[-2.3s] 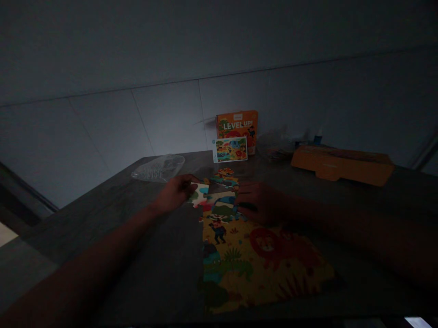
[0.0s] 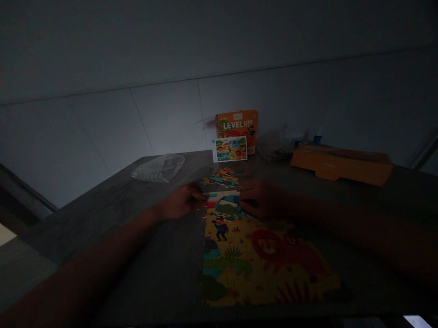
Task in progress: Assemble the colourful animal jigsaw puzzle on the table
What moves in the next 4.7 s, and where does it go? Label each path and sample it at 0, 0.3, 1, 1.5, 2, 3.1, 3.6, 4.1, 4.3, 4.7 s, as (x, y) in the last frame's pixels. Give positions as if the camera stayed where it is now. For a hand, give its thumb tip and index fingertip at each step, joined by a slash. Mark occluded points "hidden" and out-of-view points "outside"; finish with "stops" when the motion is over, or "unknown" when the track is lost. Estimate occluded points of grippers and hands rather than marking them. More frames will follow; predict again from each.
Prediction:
puzzle piece with green treetop: (226, 209) (226, 209) (225, 209) (221, 208) (216, 206) (189, 195) (185, 201) stops
left hand: (208, 204)/(211, 206) (205, 205)/(206, 209) (223, 221)/(234, 209) (221, 222)/(228, 206) (217, 220)/(230, 197) (181, 190)/(188, 188) (187, 195)/(183, 196) (191, 201)/(187, 194) (190, 202)/(192, 197) (190, 200)/(192, 201)

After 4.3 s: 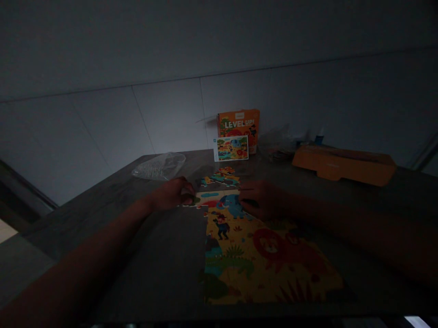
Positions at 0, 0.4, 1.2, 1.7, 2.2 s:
left hand: (191, 201)/(193, 196) (191, 199)/(193, 200) (191, 197)/(193, 201) (195, 195)/(196, 199) (212, 205)/(217, 199)
right hand: (242, 203)/(245, 207) (242, 203)/(245, 207) (242, 203)/(244, 207) (242, 202)/(243, 206) (248, 183)/(252, 186)

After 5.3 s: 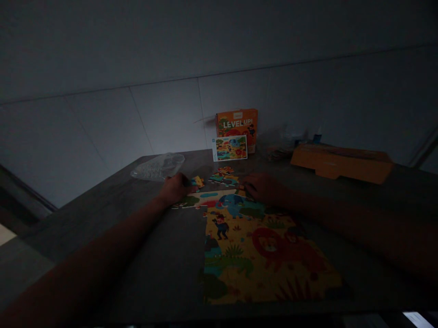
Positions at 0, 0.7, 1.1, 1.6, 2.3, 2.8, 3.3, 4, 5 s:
yellow, blue and grey puzzle piece: (196, 182) (226, 194) (225, 195) (224, 195) (225, 198) (219, 195) (194, 207) (191, 227) (191, 222)
left hand: (197, 186)/(188, 184) (222, 200)/(227, 185) (222, 201)/(227, 186) (221, 203)/(224, 188) (221, 213)/(221, 192) (217, 205)/(215, 187) (189, 210)/(189, 201) (189, 232)/(191, 221) (199, 217)/(175, 219)
right hand: (245, 185)/(243, 187) (235, 196)/(232, 187) (237, 195)/(228, 186) (236, 194)/(228, 184) (238, 203)/(230, 191) (237, 202)/(229, 190) (238, 200)/(230, 194) stops

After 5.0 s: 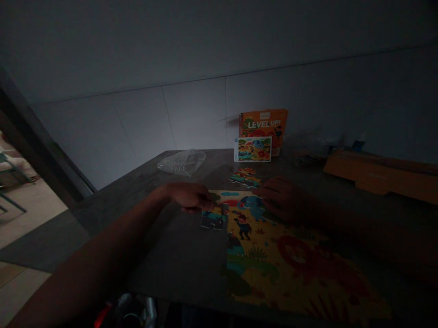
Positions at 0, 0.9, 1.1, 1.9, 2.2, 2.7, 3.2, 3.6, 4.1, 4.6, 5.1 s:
yellow, blue and grey puzzle piece: (214, 217) (238, 212) (240, 209) (243, 208) (243, 208) (244, 208) (243, 208) (244, 208) (244, 207) (242, 207) (240, 208)
yellow, orange and purple puzzle piece: hidden hidden hidden hidden hidden (265, 191) (264, 192) (263, 194) (254, 204) (244, 200) (209, 206)
left hand: (221, 214)/(198, 212) (240, 203)/(235, 200) (242, 222)/(241, 210) (243, 220)/(242, 210) (244, 221)/(243, 210) (245, 220)/(242, 211) (244, 220)/(242, 211) (244, 218)/(243, 210) (251, 215)/(251, 207) (243, 188)/(234, 196) (216, 194)/(208, 200)
right hand: (263, 200)/(254, 195) (269, 185)/(265, 184) (269, 186)/(270, 186) (271, 186)/(273, 193) (271, 185)/(274, 194) (266, 187)/(269, 188) (262, 193)/(271, 194) (260, 196)/(268, 192) (262, 210)/(260, 206) (261, 212)/(257, 202) (263, 209)/(258, 206)

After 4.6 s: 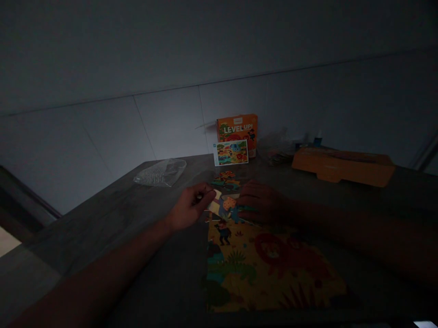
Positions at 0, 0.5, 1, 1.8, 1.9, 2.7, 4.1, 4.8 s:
yellow, blue and grey puzzle piece: (222, 213) (219, 213) (219, 213) (219, 213) (219, 213) (219, 213) (224, 212) (210, 208)
yellow, orange and purple puzzle piece: (222, 205) (188, 216) (192, 224) (186, 220) (182, 216) (185, 218) hidden (187, 208)
left hand: (219, 193)/(213, 202) (196, 203)/(189, 210) (200, 210)/(204, 206) (192, 209)/(192, 212) (189, 205)/(190, 208) (185, 227)/(189, 208) (221, 223)/(224, 214) (192, 206)/(204, 204)
right hand: (239, 215)/(235, 206) (240, 211)/(236, 209) (241, 208)/(237, 210) (242, 207)/(240, 211) (242, 207)/(239, 211) (242, 207)/(240, 211) (248, 188)/(244, 191) (248, 189)/(244, 191)

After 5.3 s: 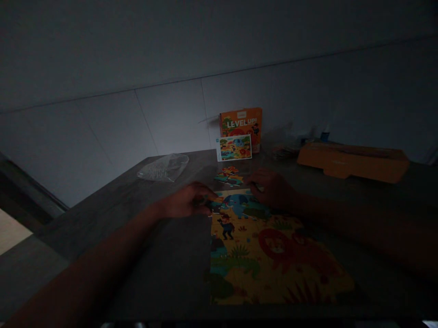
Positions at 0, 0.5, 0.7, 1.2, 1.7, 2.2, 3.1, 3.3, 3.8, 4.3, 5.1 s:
yellow, blue and grey puzzle piece: (215, 203) (211, 201) (203, 202) (209, 200) (210, 200) (207, 200) (203, 200) (205, 198) (214, 198) (213, 197) (214, 193)
red and orange puzzle piece: hidden hidden hidden (231, 170) (234, 169) (223, 210) (200, 216) stops
left hand: (213, 213)/(221, 201) (203, 196)/(210, 193) (194, 193)/(199, 191) (196, 191)/(199, 191) (203, 202)/(208, 194) (226, 203)/(228, 202) (196, 213)/(195, 208) (201, 212)/(200, 204) (201, 202)/(212, 207) (204, 202)/(212, 200) (202, 202)/(214, 203)
right hand: (251, 184)/(246, 188) (251, 183)/(248, 186) (254, 183)/(248, 182) (243, 174)/(243, 173) (226, 162)/(228, 158) (228, 218)/(232, 219) (227, 209)/(232, 216) (229, 211)/(232, 219) (230, 213)/(231, 220) stops

